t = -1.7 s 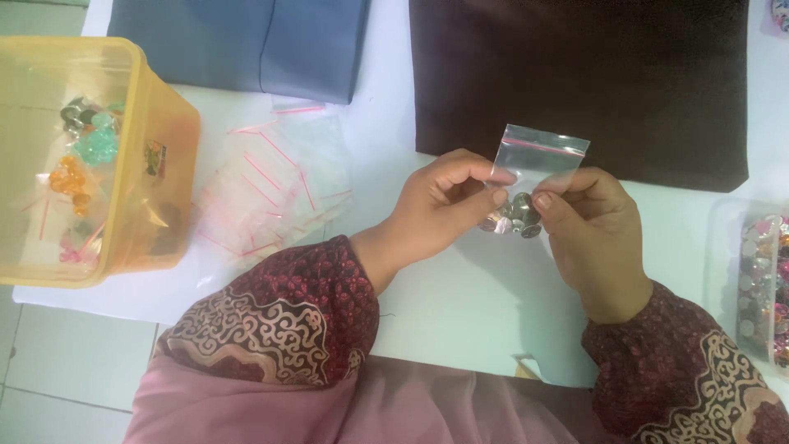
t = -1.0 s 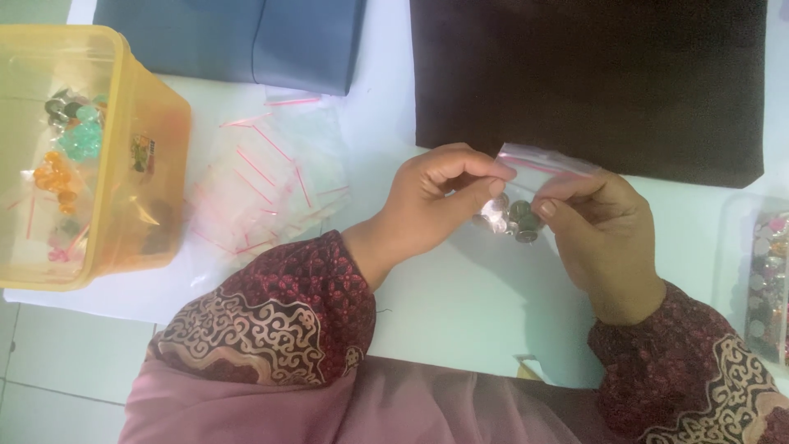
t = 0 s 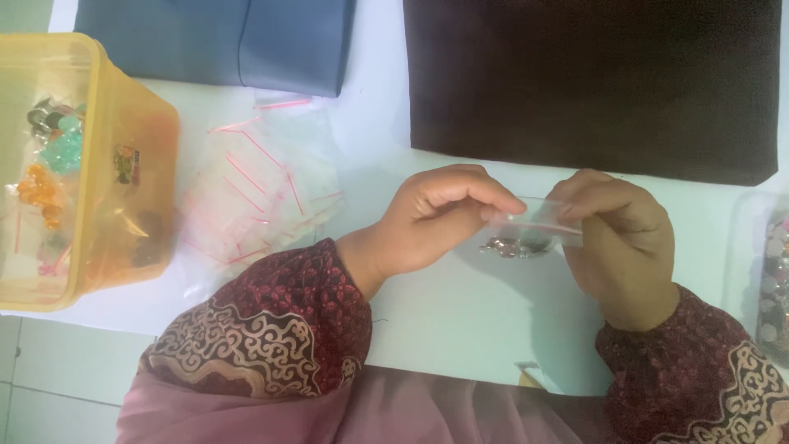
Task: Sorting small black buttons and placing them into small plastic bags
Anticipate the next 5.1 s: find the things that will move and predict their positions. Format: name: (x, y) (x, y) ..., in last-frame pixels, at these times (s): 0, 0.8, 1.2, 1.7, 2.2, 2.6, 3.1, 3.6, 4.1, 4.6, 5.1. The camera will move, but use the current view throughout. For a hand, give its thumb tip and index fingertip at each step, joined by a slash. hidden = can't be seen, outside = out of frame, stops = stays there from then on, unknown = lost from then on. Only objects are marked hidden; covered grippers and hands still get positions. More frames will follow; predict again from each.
small zip bag of silver buttons: (528, 231) (519, 207) (532, 197) (512, 213) (508, 217) (508, 217) (500, 198) (515, 180) (525, 206) (430, 283) (85, 203)
left hand: (494, 209)/(518, 210) (494, 198)/(495, 168) (522, 228)/(534, 211) (505, 210)/(510, 202) (503, 201)/(509, 182) (497, 192)/(504, 188) (487, 174)/(492, 168) (505, 213)/(504, 158) (497, 232)/(508, 200) (242, 443)/(250, 409) (29, 369)/outside
right hand: (570, 208)/(567, 222) (538, 204)/(560, 179) (531, 225)/(562, 189) (549, 238)/(562, 206) (545, 204)/(540, 197) (532, 213)/(530, 200) (499, 230)/(526, 174) (512, 214)/(543, 159) (515, 235)/(536, 199) (432, 305)/(432, 277) (78, 232)/(51, 212)

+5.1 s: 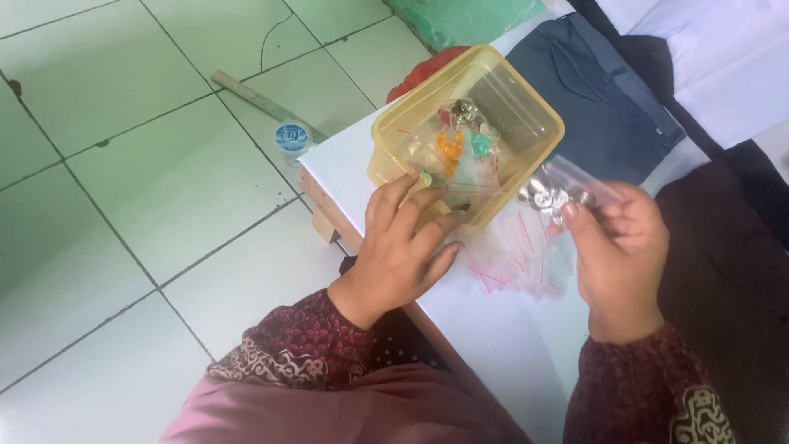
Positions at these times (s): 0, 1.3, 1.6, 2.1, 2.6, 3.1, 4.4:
small zip bag of silver buttons: (561, 194) (495, 179) (495, 179) (495, 179) hidden hidden hidden
left hand: (461, 239)/(456, 217) outside/(566, 420) outside/(579, 432) outside outside outside outside
right hand: (567, 208)/(587, 197) outside/(586, 443) outside outside outside outside outside

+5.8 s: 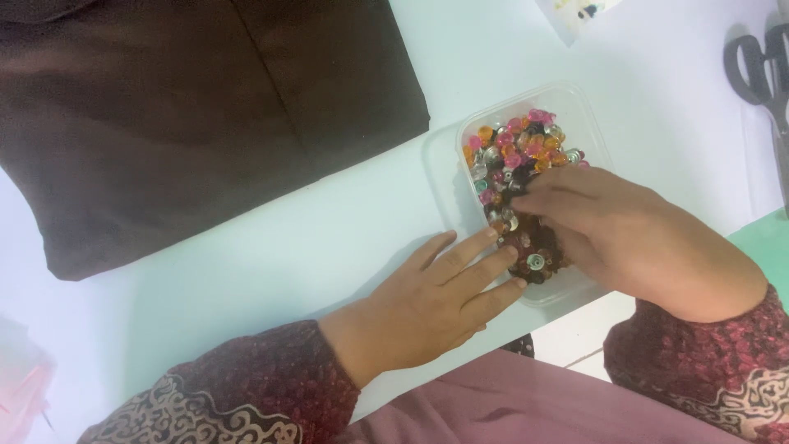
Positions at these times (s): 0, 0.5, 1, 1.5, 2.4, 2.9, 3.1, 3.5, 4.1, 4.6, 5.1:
left hand: (487, 315)/(518, 286) (485, 304)/(516, 284) (494, 312)/(519, 290) (505, 272)/(521, 249) (531, 275)/(547, 280) (389, 316)/(384, 314) (289, 339)/(284, 334) (289, 335)/(273, 334) (378, 312)/(366, 332) (504, 161)/(507, 173) (514, 159)/(515, 166)
right hand: (555, 223)/(513, 206) (555, 227)/(509, 222) (559, 199)/(537, 187) (595, 212)/(579, 189) (557, 189)/(537, 193) (426, 309)/(405, 319) (322, 342)/(322, 343) (306, 330)/(313, 326) (536, 251)/(524, 232) (555, 170)/(562, 189) (564, 168)/(572, 190)

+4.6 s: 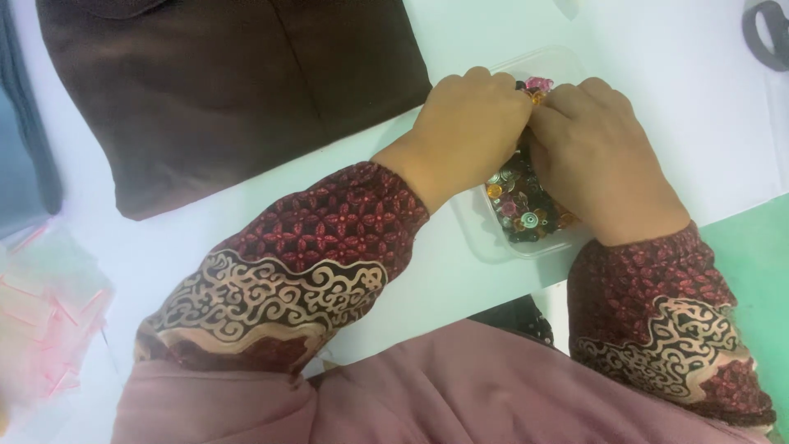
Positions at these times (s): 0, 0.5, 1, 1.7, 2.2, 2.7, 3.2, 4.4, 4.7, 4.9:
small black button: hidden hidden (388, 208) (291, 250) hidden hidden hidden (294, 246) stops
left hand: (497, 124)/(499, 134) (505, 120)/(506, 127) (363, 206)/(365, 201) (268, 247)/(268, 263) (327, 258)/(327, 258) (481, 142)/(495, 154) (498, 138)/(511, 148) (280, 246)/(275, 245) (277, 253)/(275, 237) (271, 248)/(275, 241)
right hand: (541, 126)/(548, 144) (548, 123)/(554, 142) (462, 193)/(447, 199) (321, 240)/(295, 242) (419, 264)/(402, 262) (587, 167)/(565, 163) (560, 158)/(553, 150) (300, 231)/(281, 236) (298, 233)/(279, 235) (306, 256)/(293, 265)

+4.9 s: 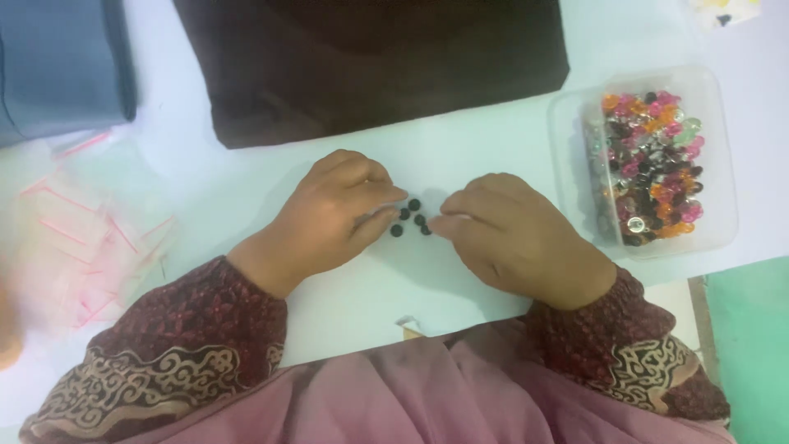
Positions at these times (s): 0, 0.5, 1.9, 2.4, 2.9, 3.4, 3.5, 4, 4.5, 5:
small black button: hidden hidden (457, 172) (388, 195) (381, 196) hidden hidden hidden hidden hidden
left hand: (395, 207)/(404, 199) (620, 166)/(628, 170) (453, 179)/(465, 177) (374, 198)/(379, 195) (376, 196)/(382, 187) (508, 236)/(518, 225) (546, 231)/(551, 222) (617, 171)/(597, 170) (615, 160)/(609, 165) (610, 132)/(628, 130)
right hand: (455, 220)/(437, 228) (690, 159)/(677, 148) (693, 176)/(698, 174) (432, 207)/(432, 202) (427, 211)/(423, 203) (673, 177)/(664, 163) (689, 176)/(672, 163) (653, 179)/(645, 169) (669, 179)/(654, 180) (642, 185)/(639, 171)

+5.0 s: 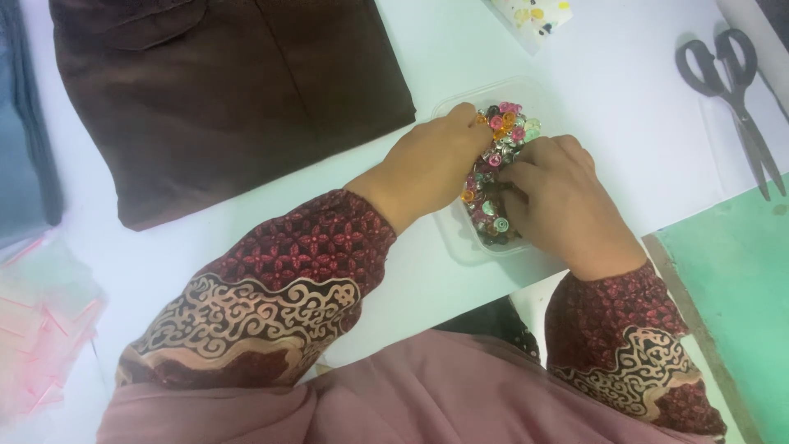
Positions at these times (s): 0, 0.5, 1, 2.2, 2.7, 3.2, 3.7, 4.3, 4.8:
small black button: hidden hidden hidden (285, 247) (236, 252) (251, 258) (257, 264) stops
small black button: hidden hidden hidden (499, 192) (266, 218) (280, 238) (289, 242) stops
left hand: (455, 156)/(472, 151) (463, 151)/(480, 149) (461, 133)/(475, 144) (272, 246)/(274, 253) (222, 245)/(229, 250) (234, 249)/(239, 261) (248, 257)/(250, 259) (242, 252)/(259, 242) (246, 256)/(260, 250)
right hand: (506, 195)/(504, 183) (527, 173)/(526, 160) (523, 175)/(514, 162) (496, 200)/(498, 183) (268, 223)/(257, 217) (282, 238)/(272, 236) (306, 227)/(283, 229) (305, 237)/(279, 240) (319, 276)/(306, 246)

